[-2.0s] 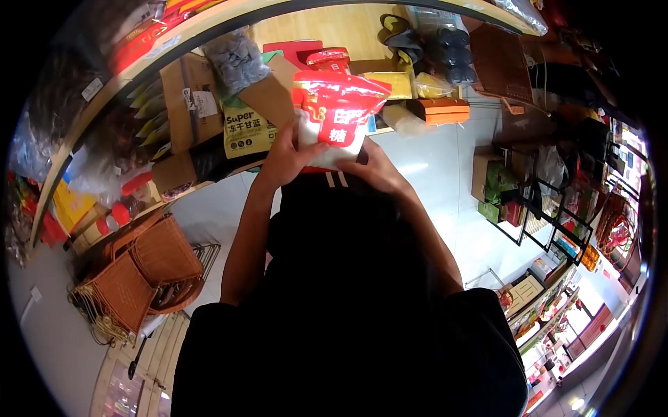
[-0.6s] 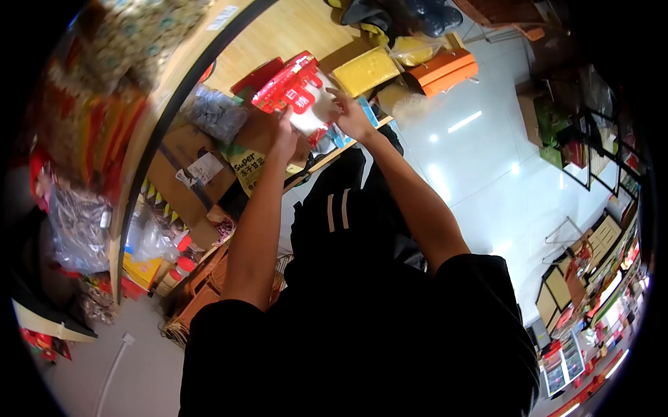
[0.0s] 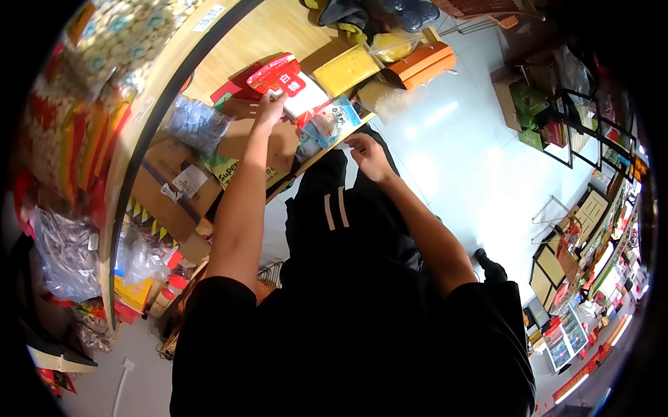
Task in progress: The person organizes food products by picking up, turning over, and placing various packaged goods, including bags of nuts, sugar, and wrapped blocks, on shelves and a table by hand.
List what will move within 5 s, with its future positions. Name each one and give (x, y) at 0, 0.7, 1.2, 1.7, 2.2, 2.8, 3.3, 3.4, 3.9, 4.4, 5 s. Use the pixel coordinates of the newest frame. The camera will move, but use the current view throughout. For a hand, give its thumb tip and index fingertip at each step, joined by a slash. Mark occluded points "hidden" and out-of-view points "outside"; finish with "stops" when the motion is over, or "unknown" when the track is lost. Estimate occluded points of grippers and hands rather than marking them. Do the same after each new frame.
clear lotus seed bag with orange label: (120, 33) (120, 33) (120, 33) (120, 33) (115, 4) (217, 62) (285, 156) (283, 169) (267, 176) (258, 123) (248, 119)
left hand: (288, 91)/(278, 91) (263, 198)/(266, 192) (180, 182)/(176, 166) (130, 92)/(102, 97) (149, 84)/(118, 82) (193, 99)/(189, 73) (280, 186)/(266, 158) (277, 197)/(267, 175) (266, 195)/(258, 189) (259, 138)/(253, 144) (265, 133)/(238, 131)
right hand: (354, 151)/(348, 141) (324, 136)/(317, 128) (253, 41)/(238, 22) (156, 8)/outside outside (226, 52)/(237, 21) (311, 177)/(308, 133) (302, 186)/(299, 147) (277, 189)/(282, 164) (272, 149)/(271, 125) (279, 144)/(267, 123)

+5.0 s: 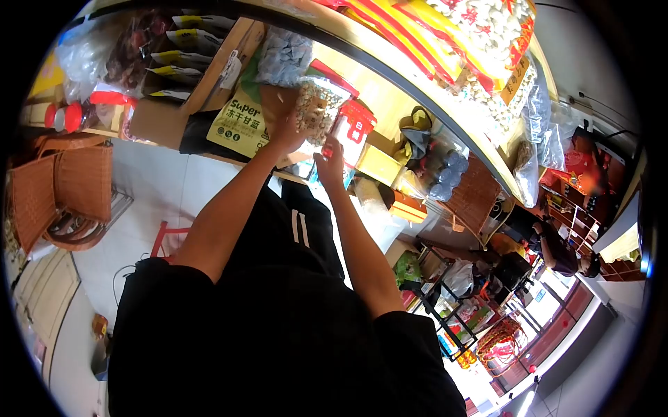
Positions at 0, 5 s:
left hand: (309, 132)/(296, 103) (340, 194)/(343, 185)
right hand: (315, 154)/(328, 134) outside

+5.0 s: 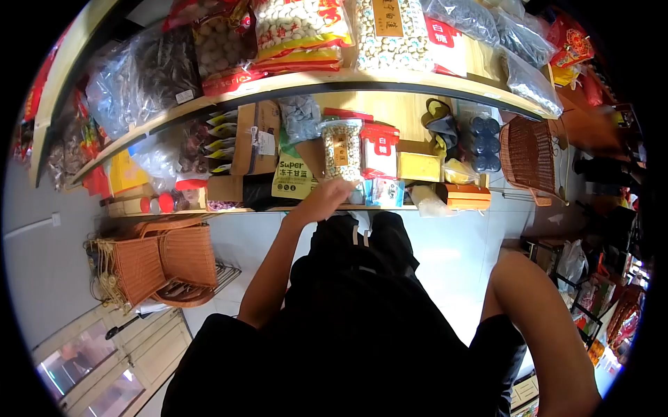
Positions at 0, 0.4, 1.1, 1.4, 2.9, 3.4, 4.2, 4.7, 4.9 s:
clear lotus seed bag with orange label: (390, 29) (390, 29) (408, 31) (419, 65) (342, 142) stops
left hand: (348, 188)/(352, 182) (370, 104)/(362, 69) (396, 62)/(366, 50) (409, 75)/(394, 79) (343, 163)/(330, 155) (345, 165)/(334, 144) (354, 176)/(339, 153) (347, 173)/(339, 152) (345, 174)/(337, 152)

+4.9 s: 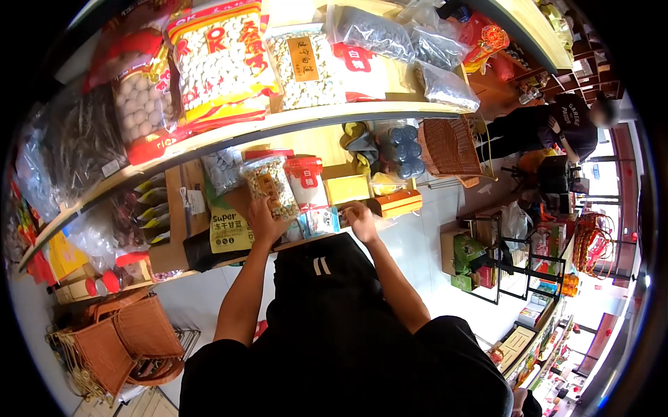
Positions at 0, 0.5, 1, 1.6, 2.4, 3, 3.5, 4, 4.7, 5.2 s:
clear lotus seed bag with orange label: (306, 68) (306, 68) (306, 68) (306, 68) (294, 69) (336, 79) (330, 225) (296, 220) (268, 191) (270, 190)
left hand: (280, 215)/(267, 196) (277, 217)/(261, 198) (286, 180)/(286, 174) (315, 76)/(278, 65) (303, 59)/(268, 67) (360, 77)/(307, 66) (352, 241)/(336, 226) (313, 227)/(299, 220) (270, 197)/(260, 189) (271, 195)/(256, 191)
right hand: (348, 212)/(342, 208) (344, 200)/(337, 195) (362, 136)/(363, 109) (354, 134)/(353, 97) (348, 128)/(345, 95) (385, 142)/(380, 109) (366, 238)/(349, 207) (324, 234)/(318, 218) (281, 203)/(289, 190) (290, 207)/(294, 200)

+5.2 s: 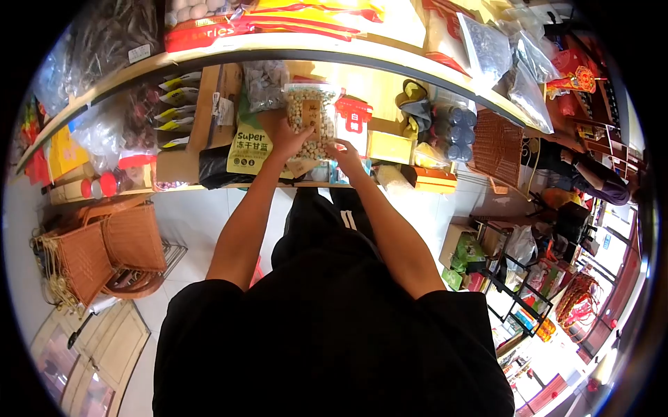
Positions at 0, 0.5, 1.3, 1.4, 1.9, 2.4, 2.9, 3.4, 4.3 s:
left hand: (312, 127)/(296, 118) (306, 141)/(292, 140) (290, 158)/(295, 164) (291, 157)/(294, 165) (292, 160)/(294, 170) (297, 165)/(299, 171) (295, 166)/(296, 172) (295, 167)/(295, 172) (299, 164)/(296, 163)
right hand: (328, 146)/(334, 139) (340, 158)/(336, 161) (333, 153)/(327, 156) (333, 153)/(328, 157) (332, 152)/(331, 158) (335, 154)/(332, 158) (335, 155)/(331, 160) (335, 150)/(331, 157) (339, 147)/(336, 158)

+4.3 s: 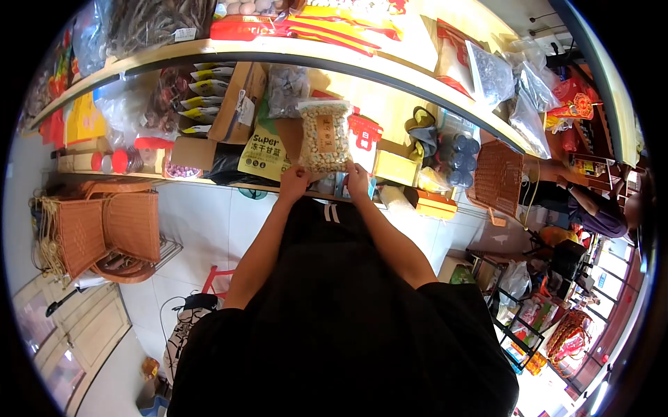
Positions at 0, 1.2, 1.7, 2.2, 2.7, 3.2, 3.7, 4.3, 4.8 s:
red and yellow OK nut bag: (355, 10) (355, 10) (355, 10) (355, 10) (355, 10) outside (430, 125) (413, 188) (422, 194)
left hand: (309, 171)/(305, 171) (384, 148)/(401, 104) unknown
right hand: (348, 160)/(343, 171) (350, 164)/(345, 168) (350, 164)/(345, 171) (350, 164)/(346, 168) (392, 100)/(390, 92) (393, 17)/(410, 12) (433, 149)/(436, 128) (431, 210)/(432, 194) (444, 219)/(442, 202)

